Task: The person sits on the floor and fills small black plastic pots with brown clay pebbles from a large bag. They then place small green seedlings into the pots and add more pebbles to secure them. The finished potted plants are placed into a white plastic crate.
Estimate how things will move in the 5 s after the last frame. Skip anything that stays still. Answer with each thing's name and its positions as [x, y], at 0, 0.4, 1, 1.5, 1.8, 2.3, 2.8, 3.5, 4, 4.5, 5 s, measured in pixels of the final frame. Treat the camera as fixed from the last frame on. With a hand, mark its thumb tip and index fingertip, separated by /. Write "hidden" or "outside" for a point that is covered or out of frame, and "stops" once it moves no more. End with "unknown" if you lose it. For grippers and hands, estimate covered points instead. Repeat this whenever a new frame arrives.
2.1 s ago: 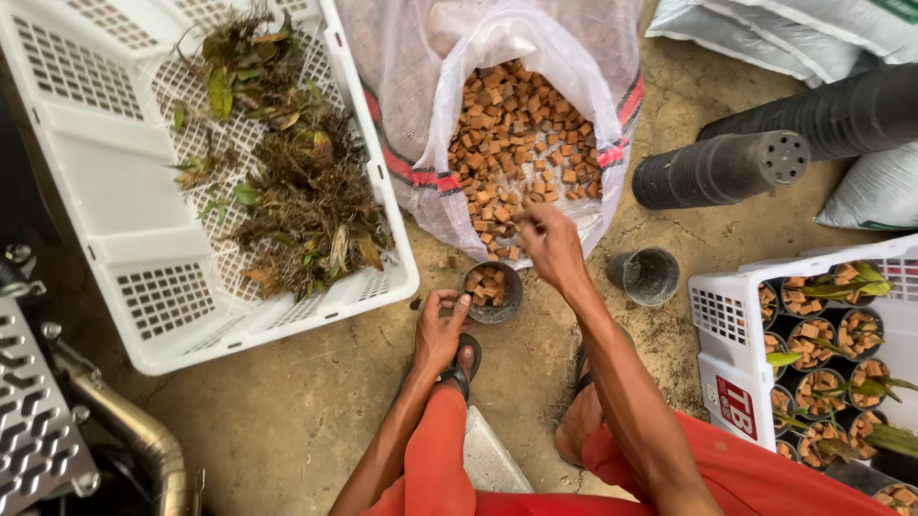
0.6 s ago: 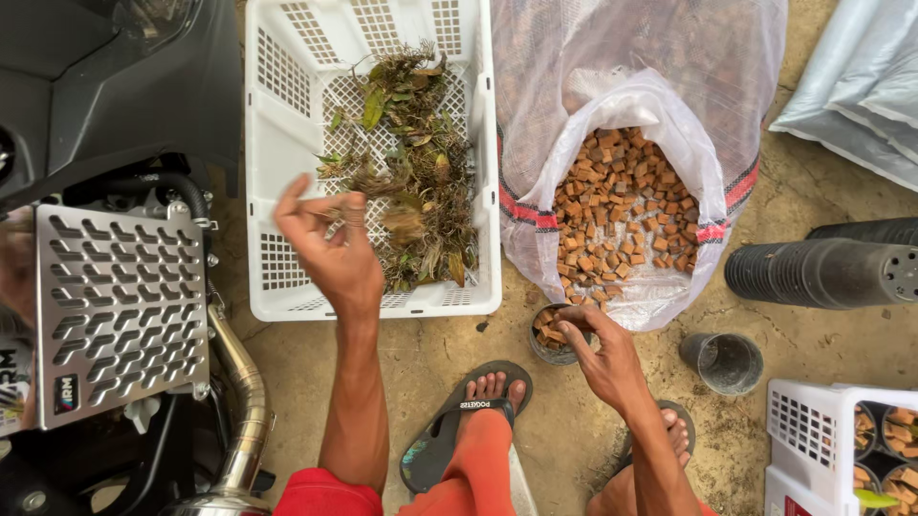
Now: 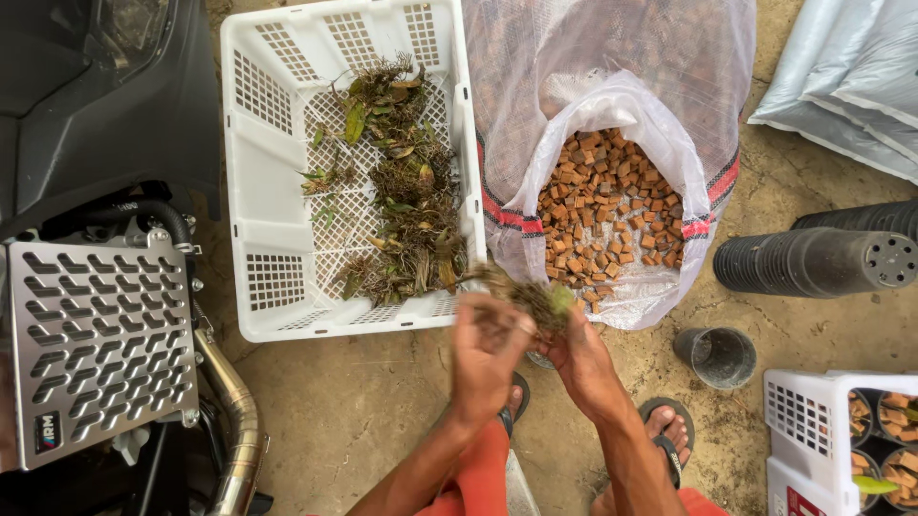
green-leaved seedling with roots: [542, 304] [567, 335] [664, 318] [819, 374] [719, 371] [833, 346] [574, 321] [560, 327] stops
small brown root clump: [491, 280] [499, 303] [408, 234] [377, 213] [394, 232] [394, 232] hidden hidden hidden hidden hidden
left hand: [527, 325]/[507, 309] [516, 300]/[533, 293] [387, 214]/[414, 217] [393, 224]/[347, 206] [582, 356]/[573, 302] [617, 391]/[622, 396] [567, 373]/[556, 349] [536, 342]/[551, 313] [538, 351]/[545, 308] [553, 347]/[551, 317] [550, 335]/[543, 323]
right hand: [578, 309]/[542, 295] [584, 320]/[566, 303] [694, 296]/[682, 288] [882, 346]/[844, 349] [784, 345]/[752, 348] [878, 352]/[872, 347] [583, 322]/[589, 315] [564, 332]/[572, 327] [563, 330]/[568, 322] [569, 326]/[569, 318] [545, 286]/[556, 240]

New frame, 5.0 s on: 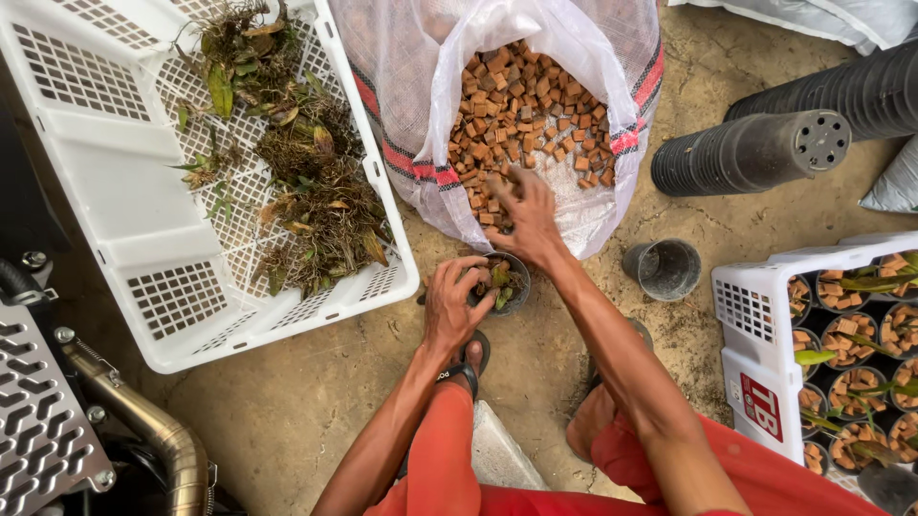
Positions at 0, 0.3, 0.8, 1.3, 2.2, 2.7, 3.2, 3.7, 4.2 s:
small black plastic pot: [499, 282] [497, 283] [499, 284] [495, 283] [489, 290] [489, 290] [487, 301] [491, 290] [492, 289]
green-leaved seedling with roots: [498, 282] [497, 283] [495, 278] [497, 283] [501, 292] [501, 292] [491, 306] stops
handful of brown clay pebbles: hidden [500, 204] [515, 261] [496, 278] [481, 286] [481, 286] hidden hidden hidden
handful of brown clay pebbles: hidden hidden hidden hidden [518, 227] [528, 242] [548, 242] [508, 270] [495, 278]
left hand: [491, 292]/[482, 282] [494, 294]/[484, 270] [492, 304]/[487, 290] [493, 309]/[487, 296] [469, 302]/[446, 281] [487, 320]/[455, 283] [494, 320]/[486, 299] [487, 309]/[486, 291] [492, 310]/[492, 289]
right hand: [484, 235]/[485, 183] [482, 225]/[490, 205] [507, 234]/[505, 236] [509, 276]/[496, 246] [495, 248]/[504, 228] [509, 256]/[514, 241] [557, 219]/[546, 220] [516, 249]/[507, 253] [503, 273]/[523, 246]

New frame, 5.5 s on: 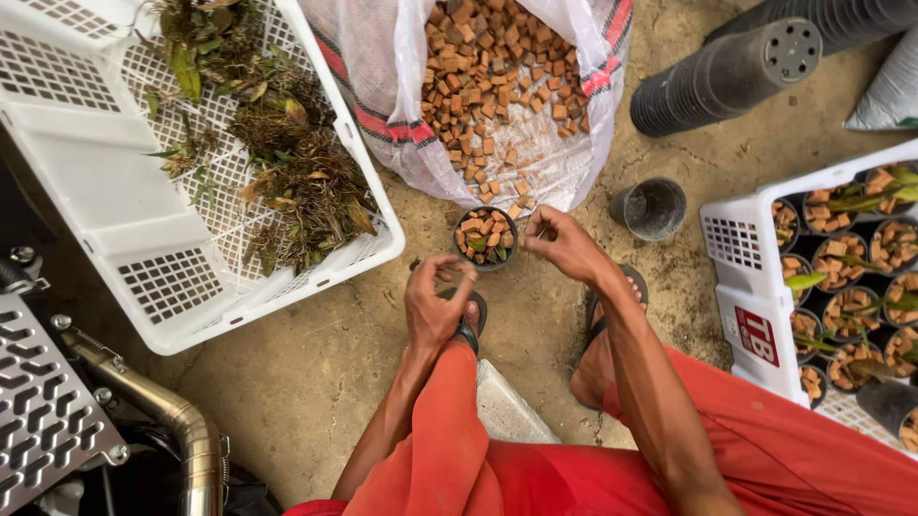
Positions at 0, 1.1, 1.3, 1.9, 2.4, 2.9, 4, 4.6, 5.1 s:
left hand: [470, 279]/[456, 266] [461, 248]/[436, 230] [453, 243]/[435, 230] [477, 227]/[474, 207] [466, 221]/[458, 214] [465, 241]/[449, 227] [497, 277]/[485, 209] [482, 250]/[477, 210] [478, 242]/[474, 224]
right hand: [523, 245]/[530, 241] [505, 241]/[508, 235] [508, 239]/[509, 234] [503, 224]/[511, 220] [514, 221]/[526, 233] [510, 195]/[520, 205] [498, 220]/[504, 213] [504, 214]/[505, 210] [500, 216]/[498, 205]

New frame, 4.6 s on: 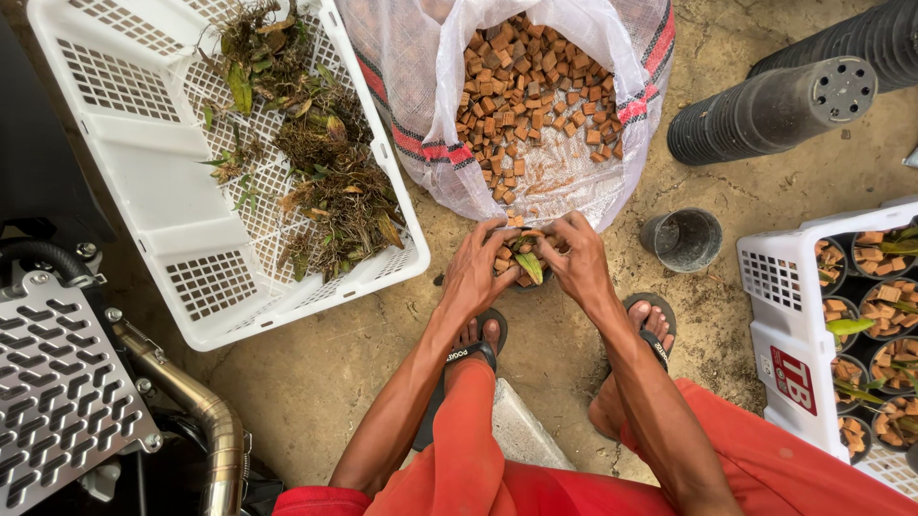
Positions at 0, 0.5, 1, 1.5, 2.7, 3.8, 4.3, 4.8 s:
small black plastic pot: [524, 258] [524, 256] [521, 255] [523, 255] [522, 255] [528, 264] [528, 258] [787, 281]
green-leaved seedling with roots: [528, 265] [528, 265] [528, 265] [528, 265] [528, 265] [528, 265] [537, 265] [822, 288]
left hand: [517, 272]/[515, 233] [513, 264]/[511, 246] [512, 264]/[514, 243] [509, 262]/[509, 242] [498, 258]/[495, 234] [508, 249]/[501, 238] [505, 257]/[495, 246] [627, 265]/[626, 255]
right hand: [541, 238]/[542, 234] [537, 240]/[536, 229] [532, 231]/[537, 225] [519, 233]/[519, 226] [509, 193]/[504, 189] [565, 252]/[572, 241] [561, 269]/[557, 254] [845, 282]/[825, 264]

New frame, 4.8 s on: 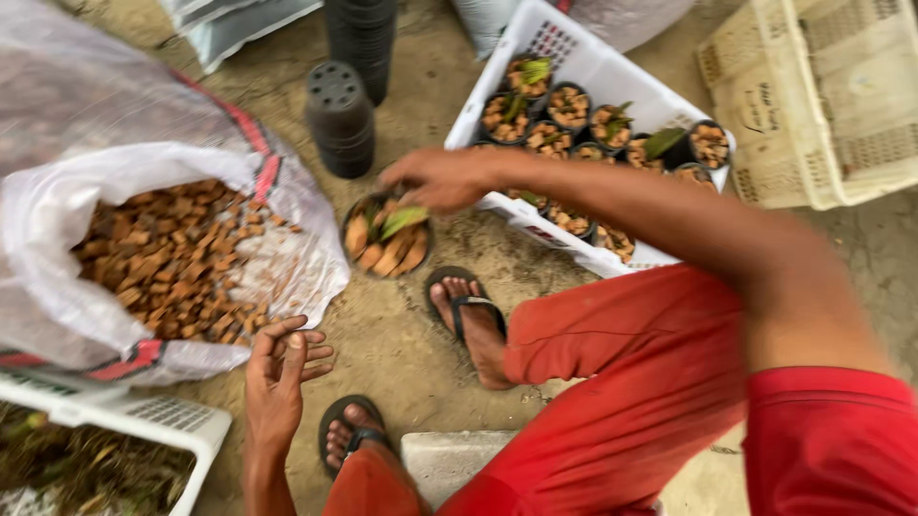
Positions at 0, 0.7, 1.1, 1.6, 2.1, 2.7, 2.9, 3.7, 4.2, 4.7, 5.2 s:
small black plastic pot: [387, 235] [673, 226] [661, 227] [643, 219] stops
small black plastic pot: [391, 229] [391, 229] [391, 229] [391, 229] [342, 354] [329, 352] [324, 347] [310, 352] [290, 378] [290, 378] [217, 421]
green-leaved seedling with roots: [399, 222] [696, 221] [682, 222] [668, 214] hidden hidden hidden hidden hidden hidden hidden
left hand: [298, 337]/[303, 325] [398, 341]/[393, 331] [411, 335]/[406, 324] [369, 345]/[364, 330] [295, 394]/[274, 379] [288, 389]/[274, 384] [283, 388]/[273, 381] [292, 382]/[278, 375] [259, 469]/[275, 450] [44, 491]/outside outside
right hand: [393, 212]/[385, 207] [719, 230]/[707, 219] [711, 231]/[712, 220] [405, 232]/[424, 206] [289, 334]/[271, 300] [187, 359]/[140, 311] [190, 332]/[162, 314] [260, 339]/[259, 339] [231, 319]/[205, 304] [245, 324]/[242, 314] [254, 405]/[242, 381]

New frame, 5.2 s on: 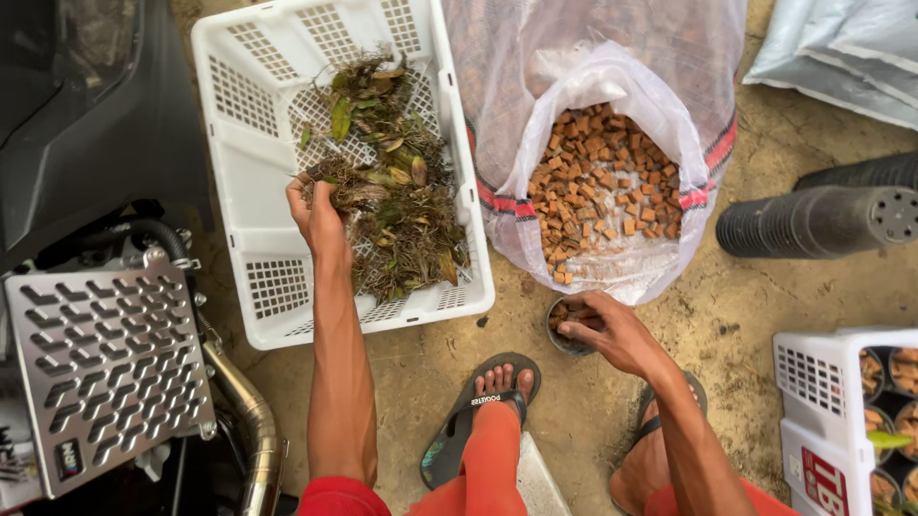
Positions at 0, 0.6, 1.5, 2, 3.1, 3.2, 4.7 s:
small black plastic pot: [575, 324] [609, 361] [609, 361] [609, 361] [613, 332] stops
seedling with bushy brown roots: [344, 189] [504, 277] [471, 275] [531, 298] [592, 323] [593, 322] [588, 331]
left hand: [334, 189]/[319, 174] [495, 283]/[468, 232] [473, 279]/[439, 238] [498, 294]/[484, 261] [569, 343]/[568, 306] [557, 345]/[554, 317] [561, 338]/[570, 309]
right hand: [564, 329]/[566, 303] [530, 276]/[531, 266] [546, 273]/[542, 268] [555, 312]/[563, 279] [593, 353]/[609, 326] [588, 349]/[606, 329] [579, 258]/[586, 238]

